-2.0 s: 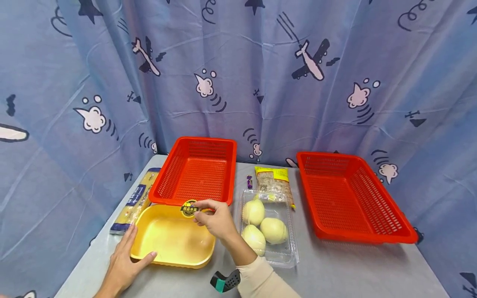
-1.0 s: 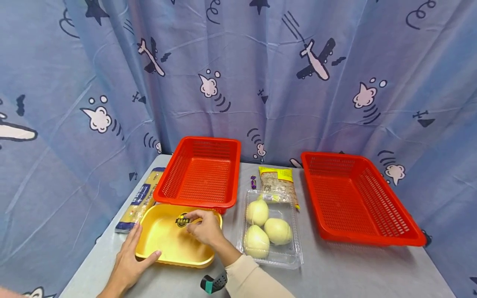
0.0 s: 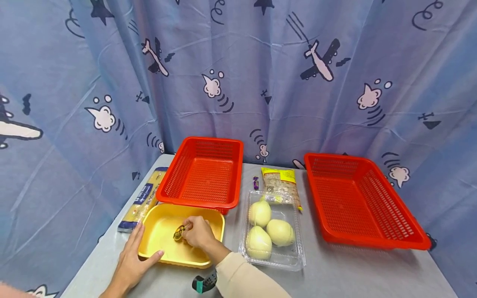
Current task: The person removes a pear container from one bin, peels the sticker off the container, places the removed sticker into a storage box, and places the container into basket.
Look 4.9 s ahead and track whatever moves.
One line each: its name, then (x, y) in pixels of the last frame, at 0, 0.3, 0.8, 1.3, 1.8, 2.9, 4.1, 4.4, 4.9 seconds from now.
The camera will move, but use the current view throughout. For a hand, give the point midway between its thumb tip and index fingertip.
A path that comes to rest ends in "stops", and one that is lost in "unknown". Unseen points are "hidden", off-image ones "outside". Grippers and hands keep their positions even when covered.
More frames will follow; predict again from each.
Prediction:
right hand: (192, 229) (193, 230) (197, 232) (196, 228) (193, 214) (213, 201) (257, 206) (266, 207) (285, 206)

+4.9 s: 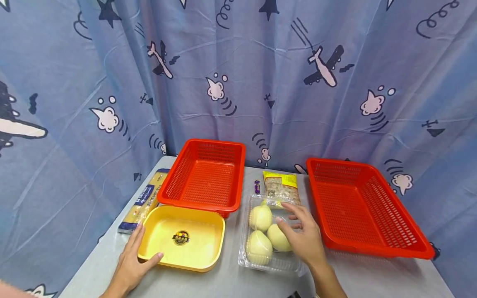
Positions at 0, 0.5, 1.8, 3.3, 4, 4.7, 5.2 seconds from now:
left hand: (162, 237) (162, 237) (163, 237) (164, 220) (187, 213) (221, 214) (244, 217)
right hand: (286, 210) (298, 213) (295, 220) stops

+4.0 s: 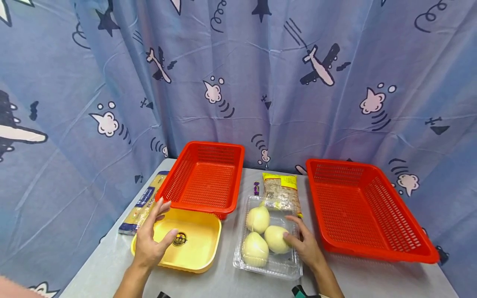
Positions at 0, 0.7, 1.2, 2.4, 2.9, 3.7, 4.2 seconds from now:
left hand: (178, 214) (214, 215) (237, 218) (260, 219) (263, 221) (266, 223) (265, 217)

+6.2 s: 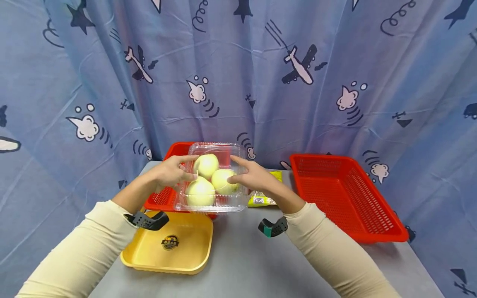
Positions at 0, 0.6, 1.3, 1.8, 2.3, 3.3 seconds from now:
clear plastic container of pears: (213, 177) (198, 171) (192, 172) (193, 178) (193, 180) hidden
left hand: (207, 167) (193, 162) (188, 165) (188, 170) (188, 174) unknown
right hand: (236, 167) (220, 163) (213, 167) (212, 173) (210, 177) unknown

